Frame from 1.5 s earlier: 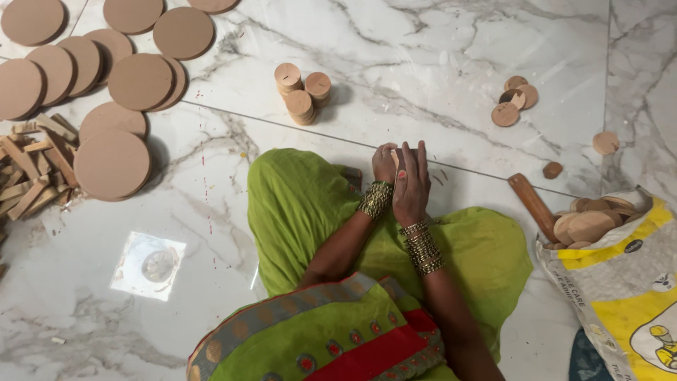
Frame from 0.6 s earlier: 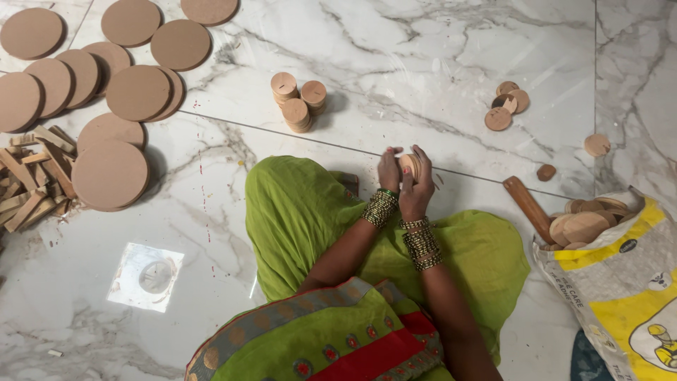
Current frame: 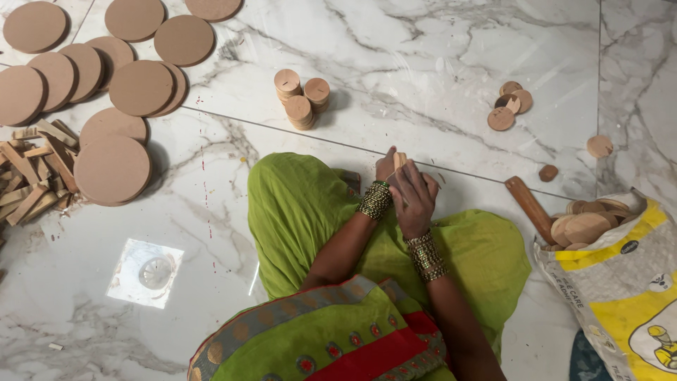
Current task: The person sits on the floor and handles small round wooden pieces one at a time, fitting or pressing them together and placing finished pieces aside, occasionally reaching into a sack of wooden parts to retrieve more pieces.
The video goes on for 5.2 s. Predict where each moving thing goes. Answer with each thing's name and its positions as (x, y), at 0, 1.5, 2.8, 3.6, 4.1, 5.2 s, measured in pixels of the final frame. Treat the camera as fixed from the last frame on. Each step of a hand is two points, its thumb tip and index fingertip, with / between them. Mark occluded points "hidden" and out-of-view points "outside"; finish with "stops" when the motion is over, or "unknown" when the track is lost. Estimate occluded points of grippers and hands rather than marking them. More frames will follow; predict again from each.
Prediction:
small stack of wooden discs: (400, 162) (401, 163) (407, 173) (413, 190) hidden hidden
piece of brown sandpaper: (403, 176) hidden (419, 175) hidden hidden hidden
left hand: (394, 139)/(409, 155) (413, 154)/(409, 156) (385, 145)/(412, 151) (417, 160)/(420, 161) stops
right hand: (395, 182)/(403, 166) (395, 180)/(399, 164) (423, 174)/(422, 154) (407, 159)/(391, 163) (407, 164)/(395, 156) (418, 165)/(414, 148)

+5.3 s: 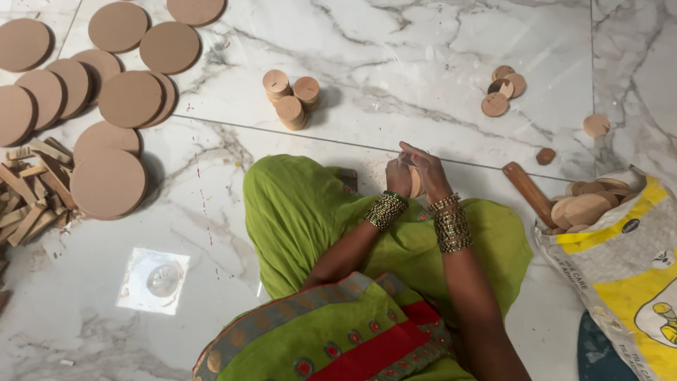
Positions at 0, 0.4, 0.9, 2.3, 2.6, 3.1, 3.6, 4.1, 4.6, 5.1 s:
small stack of wooden discs: (414, 181) (412, 181) (410, 180) (406, 171) (405, 166) (404, 161) (415, 183) (406, 175) (397, 167) (413, 192)
piece of brown sandpaper: (408, 160) (408, 159) (407, 158) (426, 174) (429, 180) (414, 161) (411, 162) (408, 162) (404, 163) (413, 150)
left hand: (405, 149)/(416, 153) (405, 147)/(414, 151) (403, 148)/(411, 156) (388, 146)/(408, 157) (386, 138)/(407, 150) (393, 141)/(407, 155) (400, 147)/(409, 155) (397, 141)/(405, 139) (385, 146)/(406, 162) (404, 149)/(417, 158)
right hand: (410, 157)/(397, 145) (408, 158)/(402, 148) (406, 150)/(400, 141) (425, 155)/(438, 127) (447, 152)/(439, 149) (408, 150)/(416, 149) (407, 143)/(410, 154) (413, 156)/(417, 156) (392, 165)/(407, 160) (408, 148)/(416, 141)

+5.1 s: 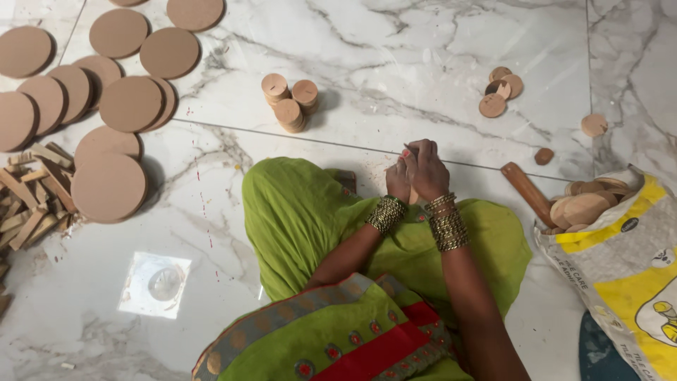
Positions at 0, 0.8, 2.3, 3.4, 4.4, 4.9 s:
small stack of wooden discs: (413, 193) (399, 167) (398, 165) (406, 181) hidden hidden
right hand: (407, 149)/(415, 142) (402, 165)/(409, 150) (395, 176)/(402, 153) (400, 153)/(391, 143) (412, 155)/(410, 151) (400, 160)/(407, 152)

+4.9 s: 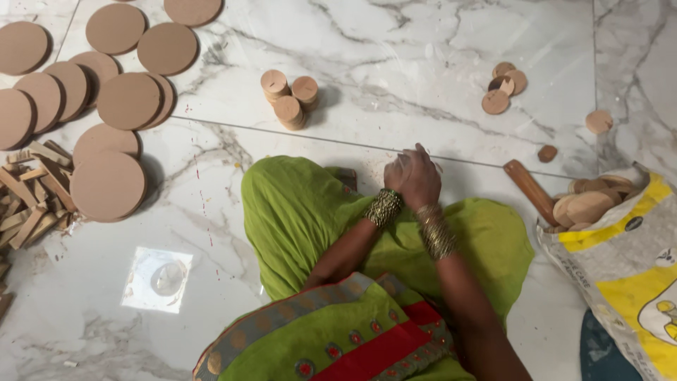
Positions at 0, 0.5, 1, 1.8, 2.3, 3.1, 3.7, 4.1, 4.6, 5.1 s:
small stack of wooden discs: hidden (409, 163) (398, 163) (406, 172) (405, 174) (404, 177) (405, 176) (402, 171) (405, 170) (409, 169)
piece of brown sandpaper: hidden (415, 159) (405, 169) (403, 153) hidden hidden hidden (407, 154) (409, 151) (401, 150)
left hand: (412, 150)/(413, 158) (403, 140)/(410, 144) (398, 141)/(399, 152) (392, 141)/(407, 153) (407, 147)/(411, 161) (403, 147)/(407, 159) (403, 146)/(409, 162) (389, 139)/(409, 148) (404, 148)/(421, 158) (398, 147)/(411, 161)
right hand: (402, 158)/(409, 150) (399, 172)/(402, 151) (398, 167)/(404, 149) (405, 140)/(392, 147) (401, 146)/(402, 149) (393, 144)/(380, 151) (402, 148)/(391, 156) (415, 153)/(405, 154) (411, 154)/(402, 144) (401, 141)/(390, 155)

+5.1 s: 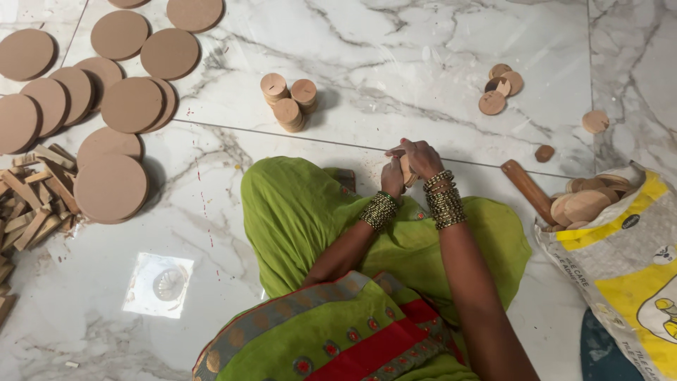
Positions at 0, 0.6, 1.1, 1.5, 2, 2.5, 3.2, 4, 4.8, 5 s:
small stack of wooden discs: (407, 169) (407, 169) (409, 170) (409, 166) (409, 160) (392, 166) (390, 155) (393, 161) (400, 170) (402, 172)
piece of brown sandpaper: (399, 150) (400, 151) (406, 150) (411, 150) (418, 149) (425, 172) (397, 165) (402, 171) (410, 162) (406, 163)
left hand: (396, 147)/(409, 161) (394, 148)/(411, 161) (400, 147)/(414, 164) (407, 142)/(412, 146) (397, 139)/(410, 155) (384, 140)/(397, 149) (379, 135)/(397, 125) (384, 143)/(402, 153) (407, 146)/(407, 154) (399, 145)/(410, 156)
right hand: (399, 141)/(388, 155) (403, 136)/(394, 150) (401, 137)/(392, 151) (400, 147)/(394, 147) (432, 134)/(412, 137) (431, 155)/(427, 152) (393, 175)/(400, 152) (401, 163)/(405, 152) (405, 153)/(408, 147) (408, 154)/(407, 149)

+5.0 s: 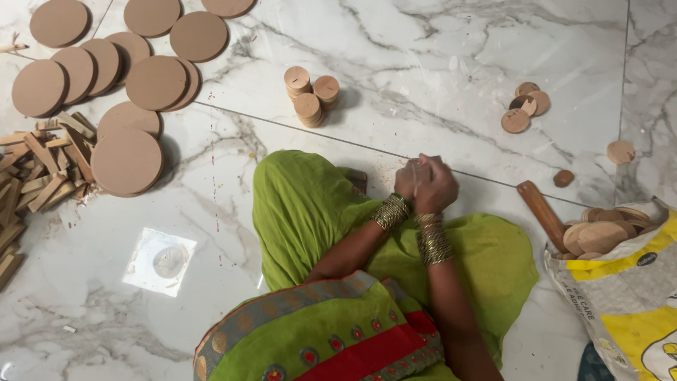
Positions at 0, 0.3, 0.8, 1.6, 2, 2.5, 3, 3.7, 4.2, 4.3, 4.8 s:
small stack of wooden discs: (415, 180) (417, 184) (415, 183) (412, 182) (416, 173) (420, 168) (400, 160) (414, 173) (415, 168) (418, 170) (414, 175)
piece of brown sandpaper: (421, 173) (418, 167) (416, 173) (414, 170) (456, 174) (442, 174) (422, 170) (427, 165) (428, 163) (429, 162) (434, 163)
left hand: (416, 153)/(425, 165) (408, 153)/(422, 162) (423, 157)/(427, 172) (413, 157)/(425, 162) (408, 147)/(423, 161) (406, 146)/(425, 144) (378, 133)/(400, 132) (416, 156)/(426, 158) (408, 152)/(423, 158) (415, 154)/(430, 161) (412, 148)/(422, 163)
right hand: (423, 163)/(423, 158) (423, 158)/(421, 157) (422, 156)/(423, 158) (422, 158)/(422, 157) (465, 161)/(463, 150) (437, 172)/(441, 165) (422, 177)/(423, 157) (434, 180)/(429, 156) (428, 173)/(428, 153) (427, 172)/(429, 152) (422, 172)/(426, 157)

